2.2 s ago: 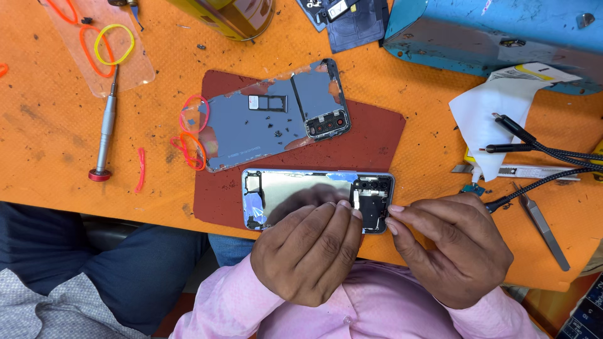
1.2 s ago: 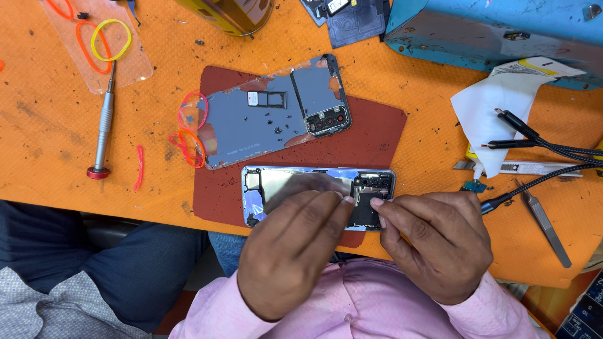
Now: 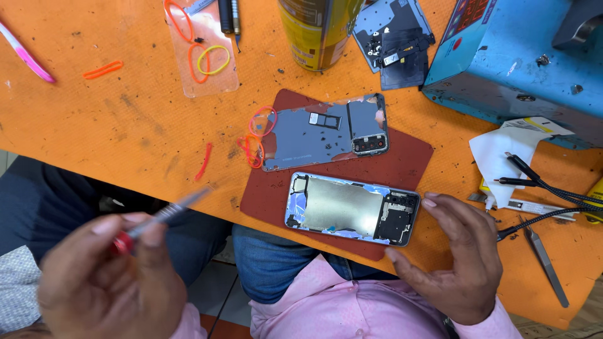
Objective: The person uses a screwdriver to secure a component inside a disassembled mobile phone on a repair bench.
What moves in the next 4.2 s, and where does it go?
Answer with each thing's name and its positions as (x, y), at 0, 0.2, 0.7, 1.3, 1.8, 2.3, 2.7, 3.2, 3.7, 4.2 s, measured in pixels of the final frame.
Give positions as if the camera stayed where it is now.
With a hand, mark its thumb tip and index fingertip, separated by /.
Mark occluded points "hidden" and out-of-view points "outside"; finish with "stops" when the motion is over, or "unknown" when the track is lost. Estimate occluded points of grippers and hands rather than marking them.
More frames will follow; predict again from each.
silver precision screwdriver with red cap: (162, 216) (220, 209) (219, 201) (226, 187) (283, 141) (287, 138) (285, 139) (268, 157) (317, 182) (313, 189)
opened phone with exposed battery: (352, 209) (352, 209) (347, 207) (342, 208) (343, 207) (343, 207) (344, 207) (345, 209) (339, 207) (337, 207)
left hand: (151, 222)/(104, 225) (216, 215)/(181, 200) (256, 198)/(183, 183) (270, 179)/(175, 179) (315, 149)/(244, 112) (319, 148)/(250, 109) (316, 149)/(245, 110) (310, 167)/(212, 121) (349, 200)/(263, 138) (348, 206)/(264, 146)
right hand: (394, 247)/(433, 204) (388, 253)/(432, 195) (391, 247)/(429, 194) (382, 245)/(421, 190) stops

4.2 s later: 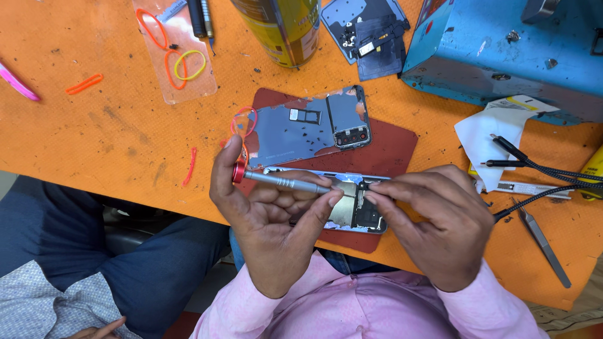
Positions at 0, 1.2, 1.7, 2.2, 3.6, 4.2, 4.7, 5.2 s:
silver precision screwdriver with red cap: (288, 183) (354, 237) (404, 258) (414, 259) (404, 247) (400, 242) (417, 275) (406, 256)
opened phone with exposed battery: (323, 200) (331, 195) (333, 195) (333, 193) (338, 195) stops
left hand: (330, 198)/(239, 143) (375, 236)/(338, 227) (433, 275)/(449, 272) (429, 282)/(454, 286) (411, 254)/(449, 255) (401, 256)/(444, 254) (437, 293)/(465, 312) (423, 268)/(450, 280)
right hand: (375, 193)/(382, 181) (397, 229)/(405, 216) stops

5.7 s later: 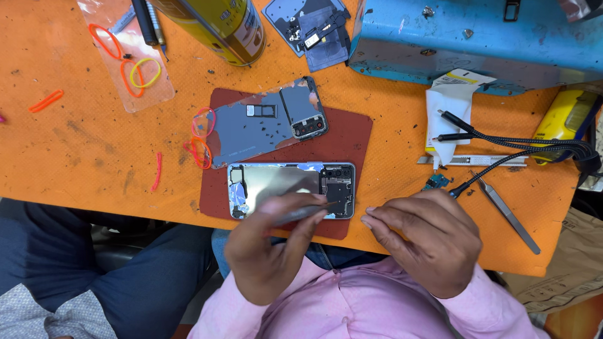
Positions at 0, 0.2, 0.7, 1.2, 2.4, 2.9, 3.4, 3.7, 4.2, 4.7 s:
silver precision screwdriver with red cap: (298, 214) (281, 235) (300, 223) (304, 216) (300, 180) (329, 174) (335, 179) (338, 174) hidden hidden
left hand: (319, 223)/(289, 202) (319, 233)/(240, 231) (334, 225)/(263, 215) (338, 217)/(267, 204) (321, 183)/(280, 155) (343, 195)/(353, 169) (340, 205)/(354, 181) (337, 201)/(350, 175) (341, 185)/(344, 158) (339, 181)/(338, 155)
right hand: (368, 218)/(376, 208) (352, 215)/(362, 208) (347, 205)/(353, 192) (346, 202)/(355, 191) (348, 200)/(363, 164) (348, 200)/(359, 160) (351, 202)/(358, 160) (349, 201)/(358, 163) stops

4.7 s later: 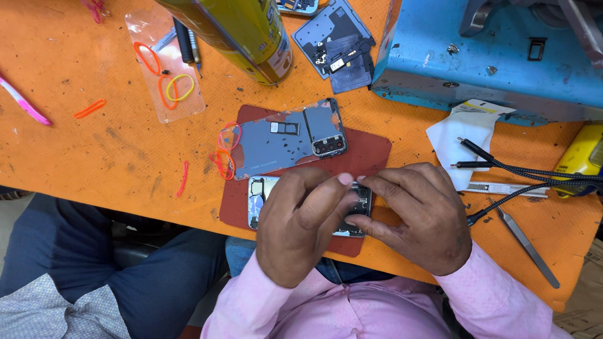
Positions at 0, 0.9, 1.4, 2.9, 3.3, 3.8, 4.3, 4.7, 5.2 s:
silver precision screwdriver with red cap: hidden (308, 192) (245, 155) (212, 197) (184, 249) (181, 258) (209, 241) (211, 239) (221, 237)
left hand: (348, 199)/(348, 177) (321, 198)/(306, 169) (279, 156)/(208, 136) (254, 187)/(169, 195) (227, 227)/(140, 253) (226, 237)/(130, 270) (246, 225)/(168, 244) (247, 225)/(171, 242) (251, 226)/(195, 232)
right hand: (353, 220)/(366, 182) (354, 220)/(365, 182) (355, 220)/(367, 179) (357, 218)/(369, 177) (339, 230)/(348, 200) (240, 294)/(235, 235) (245, 285)/(249, 241) (247, 283)/(251, 241) (248, 280)/(251, 242)

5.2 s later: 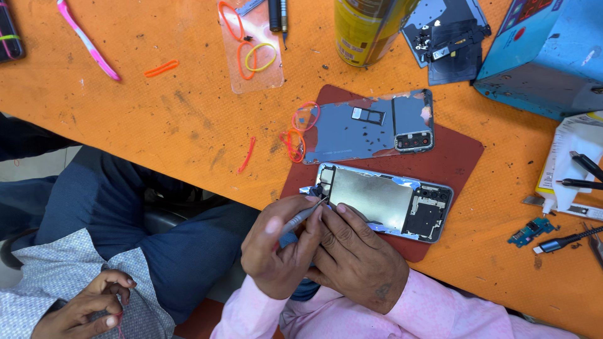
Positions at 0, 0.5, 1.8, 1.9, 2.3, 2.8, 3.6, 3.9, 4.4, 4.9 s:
silver precision screwdriver with red cap: (296, 220) (318, 217) hidden hidden (326, 210) hidden hidden hidden hidden hidden
left hand: (318, 213)/(280, 211) (322, 235)/(328, 217) (330, 226)/(327, 215) (333, 230)/(326, 215) (330, 212)/(319, 204) (334, 214)/(321, 208) (329, 211)/(320, 203) (332, 206)/(314, 203) (328, 212)/(319, 205) (333, 227)/(318, 212)
right hand: (300, 269)/(306, 229) (299, 269)/(302, 229) (303, 262)/(305, 232) (306, 264)/(305, 233) (331, 269)/(347, 225) (336, 260)/(351, 218) stops

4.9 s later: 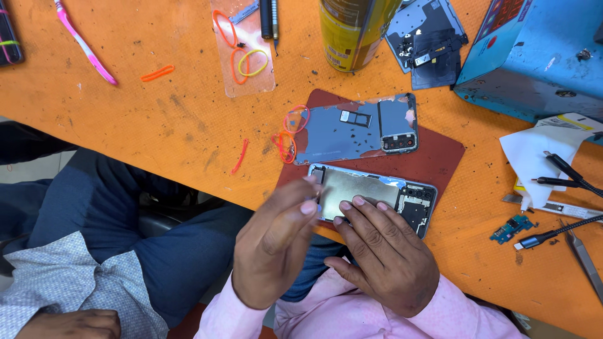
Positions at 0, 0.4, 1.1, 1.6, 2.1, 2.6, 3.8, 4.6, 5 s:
silver precision screwdriver with red cap: hidden (317, 206) (308, 210) (315, 205) (308, 192) (311, 211) (247, 178) (267, 168) (265, 172)
left hand: (322, 223)/(306, 207) (324, 219)/(307, 202) (311, 222)/(309, 209) (320, 213)/(309, 195) (316, 209)/(309, 197) (315, 226)/(320, 213) (273, 178)/(212, 162) (296, 171)/(228, 155) (296, 171)/(229, 160)
right hand: (327, 259)/(340, 218) (327, 257)/(340, 216) (326, 255)/(337, 216) (327, 256)/(340, 217) (327, 256)/(339, 214) (326, 256)/(339, 216) (306, 250)/(322, 189) (335, 267)/(344, 207) (347, 249)/(352, 209)

